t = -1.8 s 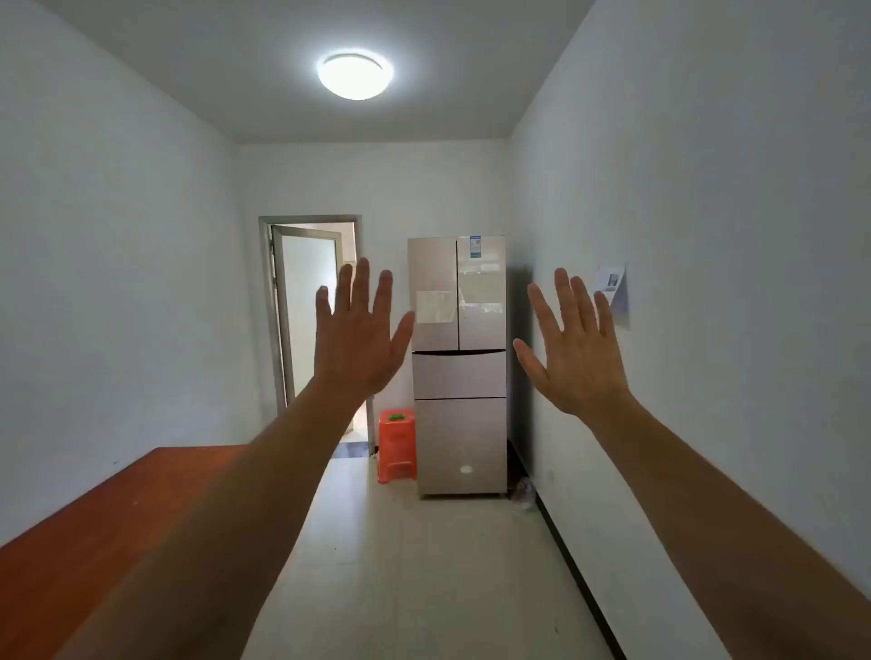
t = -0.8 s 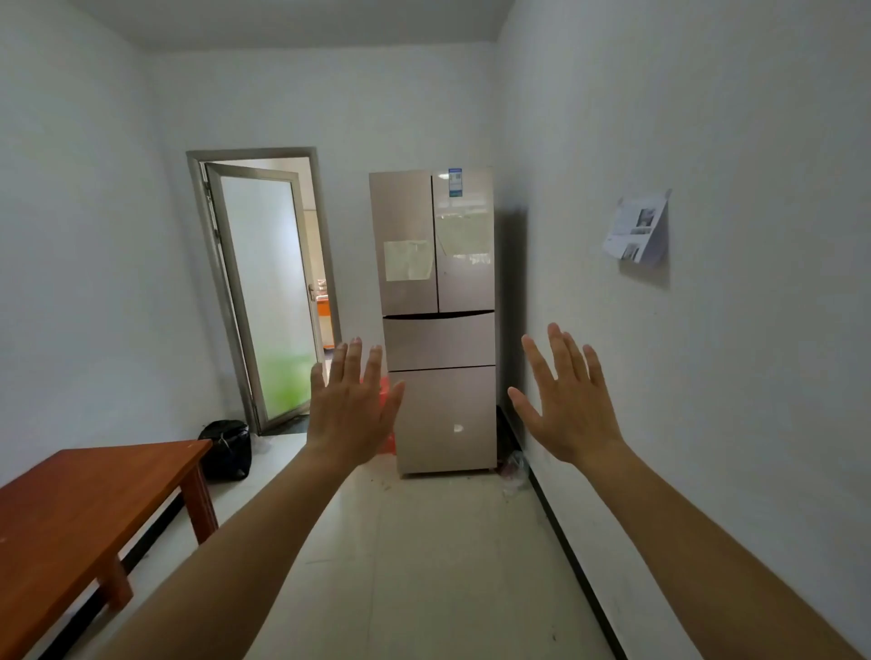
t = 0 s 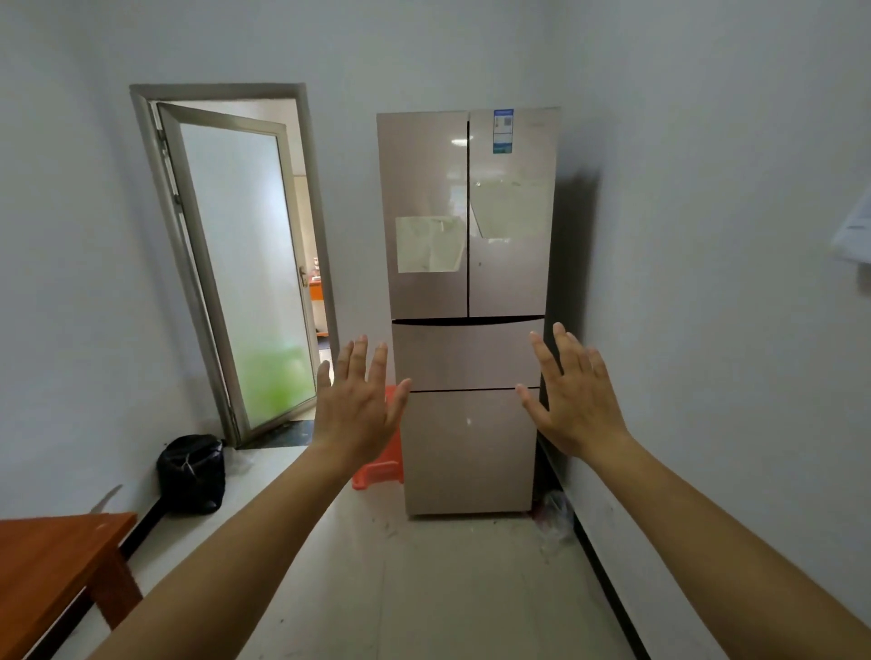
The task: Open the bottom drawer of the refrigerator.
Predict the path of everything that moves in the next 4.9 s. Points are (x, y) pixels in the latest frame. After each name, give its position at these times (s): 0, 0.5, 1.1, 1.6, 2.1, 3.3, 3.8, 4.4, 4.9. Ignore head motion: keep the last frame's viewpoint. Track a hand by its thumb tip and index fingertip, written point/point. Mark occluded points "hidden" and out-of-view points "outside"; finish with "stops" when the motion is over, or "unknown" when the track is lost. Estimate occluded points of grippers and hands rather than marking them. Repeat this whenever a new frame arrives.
beige fridge compartment door: (467, 357) (467, 357) (467, 357) (467, 357) (482, 361) (548, 417) (582, 423) (610, 419) (610, 419)
left hand: (407, 380)/(380, 350) (430, 331)/(414, 318) (411, 327)/(400, 313) (411, 336)/(410, 323) (414, 339)/(412, 323) (542, 357)/(545, 348) (556, 365)/(577, 347) (475, 346)/(477, 335) (450, 357)/(444, 351)
right hand: (520, 387)/(537, 334) (496, 342)/(506, 314) (450, 329)/(455, 311) (439, 337)/(443, 322) (437, 342)/(443, 328) (557, 369)/(568, 366) (603, 386)/(615, 365) (516, 360)/(532, 348) (472, 354)/(482, 350)

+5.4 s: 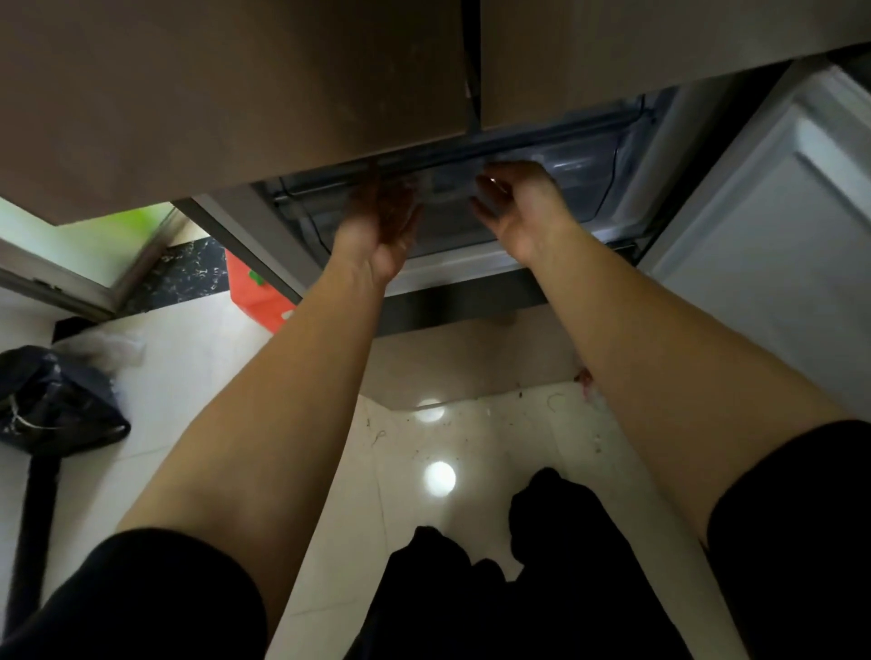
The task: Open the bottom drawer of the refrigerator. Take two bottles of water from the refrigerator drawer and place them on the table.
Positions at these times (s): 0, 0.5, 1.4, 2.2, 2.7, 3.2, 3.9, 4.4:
clear plastic fridge drawer: (456, 204) (467, 221) (485, 341) stops
water bottle with white cap: hidden hidden (377, 371) (377, 371) (415, 323) (422, 326) (320, 269) outside
water bottle with white cap: hidden hidden (527, 292) (527, 292) (518, 279) (517, 275) (525, 243) (99, 466)
left hand: (380, 169)/(404, 179) (391, 202)/(401, 219) (407, 373)/(420, 386) (379, 360)/(366, 378) (451, 352)/(427, 298) (443, 351)/(429, 305) (361, 300)/(314, 252) outside
right hand: (486, 183)/(485, 170) (503, 164)/(493, 183) (534, 347)/(534, 355) (535, 317)/(582, 267) (508, 301)/(519, 253) (482, 297)/(506, 255) (482, 233)/(554, 192) outside/(143, 255)

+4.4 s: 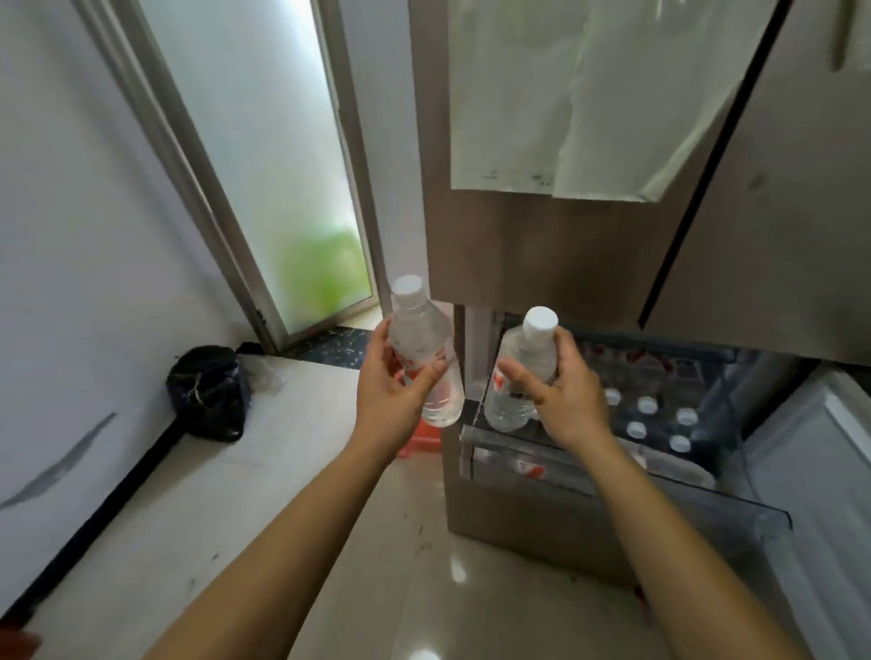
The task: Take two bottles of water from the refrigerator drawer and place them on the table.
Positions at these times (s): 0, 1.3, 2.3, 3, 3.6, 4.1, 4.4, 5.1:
water bottle with white cap: (425, 354) hidden hidden outside outside outside outside hidden
water bottle with white cap: (521, 372) hidden hidden outside outside outside hidden hidden

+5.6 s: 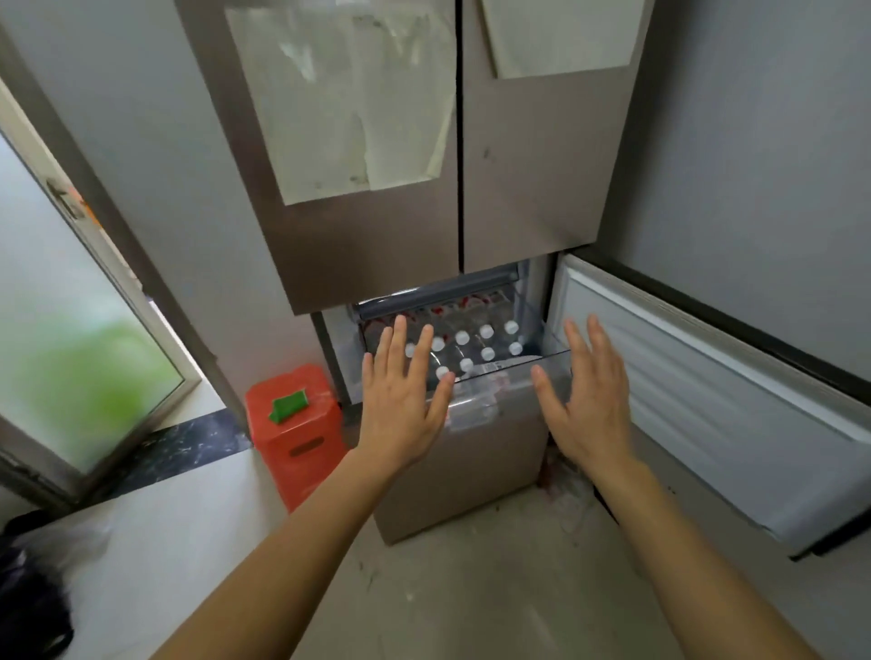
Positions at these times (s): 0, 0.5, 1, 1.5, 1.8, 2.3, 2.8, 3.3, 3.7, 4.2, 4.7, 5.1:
water bottle with white cap: hidden (448, 417) (448, 417) (450, 414) (443, 383) (430, 374) (411, 378) (434, 351) (441, 350) (415, 323) outside hidden
water bottle with white cap: hidden (488, 373) (488, 373) (490, 378) (489, 354) (502, 341) (481, 354) (477, 343) (495, 346) (468, 308) (359, 500) hidden
left hand: (448, 375)/(426, 327) (455, 358)/(435, 336) (452, 406)/(443, 394) (446, 412)/(439, 407) (445, 383)/(433, 372) (432, 371)/(429, 362) (423, 381)/(403, 357) (439, 340)/(426, 334) (461, 360)/(440, 337) (434, 318)/(385, 302) (298, 597)/(153, 643) unknown
right hand: (539, 369)/(570, 320) (514, 337)/(523, 303) (490, 369)/(482, 348) (492, 381)/(478, 363) (491, 358)/(489, 346) (501, 356)/(506, 334) (486, 364)/(485, 344) (477, 355)/(481, 335) (490, 361)/(491, 337) (463, 331)/(469, 283) (351, 531)/(319, 430) unknown

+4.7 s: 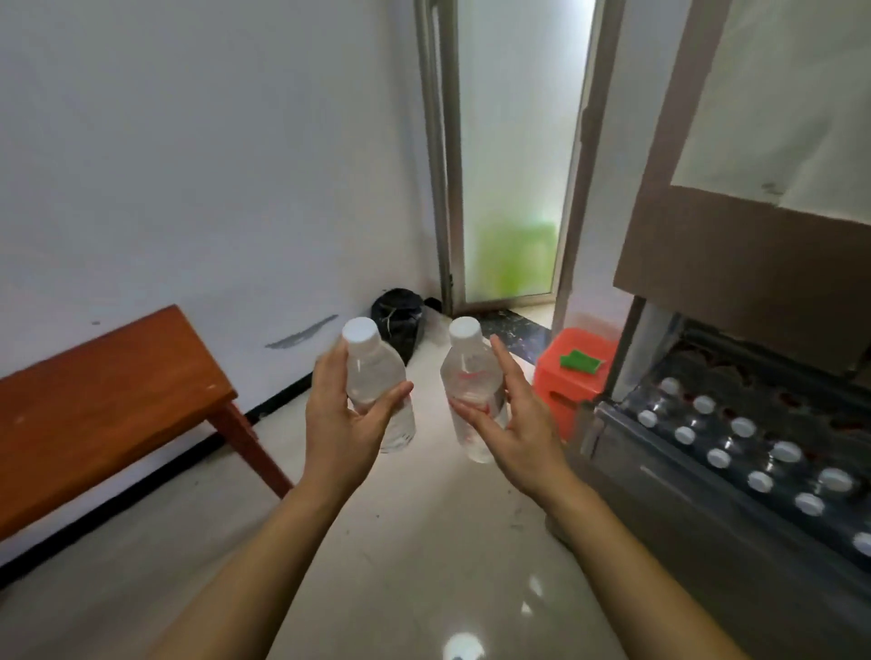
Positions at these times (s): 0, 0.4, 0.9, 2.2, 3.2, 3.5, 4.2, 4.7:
water bottle with white cap: (377, 385) outside outside outside outside outside hidden hidden
water bottle with white cap: (474, 389) (74, 433) outside outside outside outside hidden hidden
left hand: (407, 385)/(364, 335) outside outside outside outside outside outside/(6, 243) (282, 343)/(309, 300)
right hand: (458, 400)/(494, 334) (57, 449)/(96, 362) outside outside outside outside (55, 309)/(87, 276) (327, 399)/(373, 385)

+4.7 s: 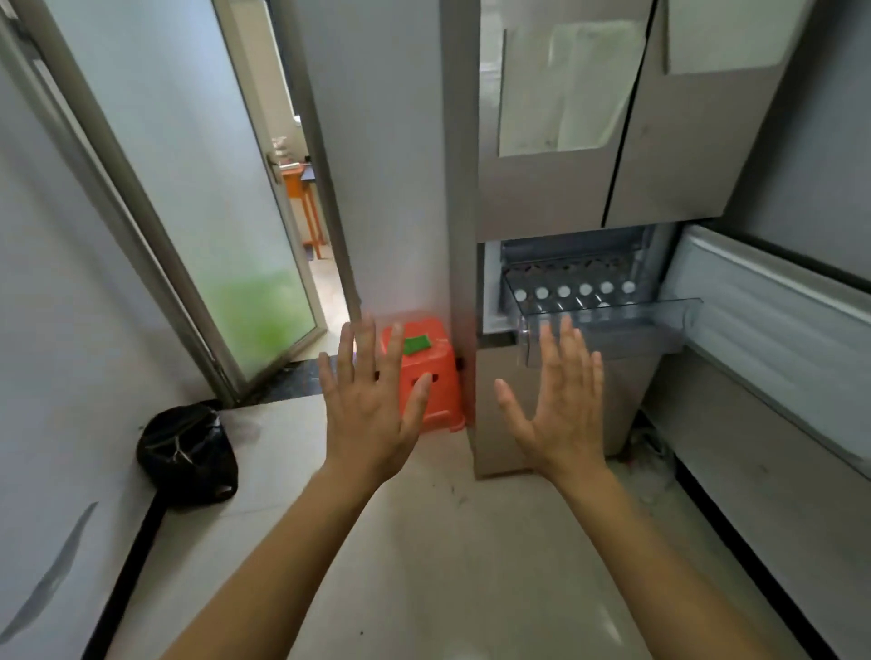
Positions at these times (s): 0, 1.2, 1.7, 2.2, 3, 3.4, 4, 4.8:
water bottle with white cap: hidden (570, 266) (570, 266) (570, 274) (602, 266) (600, 270) (595, 282) (603, 231)
water bottle with white cap: hidden (610, 263) (610, 263) (610, 269) (644, 271) (637, 275) (633, 284) (644, 226)
left hand: (423, 377)/(396, 330) (614, 271)/(588, 254) (581, 289)/(566, 277) (581, 298)/(571, 293) (599, 280)/(593, 266) (599, 280)/(594, 267) (606, 302)/(585, 279) (606, 246)/(581, 216)
right hand: (504, 384)/(551, 326) (660, 266)/(671, 246) (613, 295)/(610, 277) (609, 299)/(603, 290) (634, 275)/(631, 268) (624, 285)/(626, 274) (625, 300)/(626, 281) (632, 238)/(645, 200)

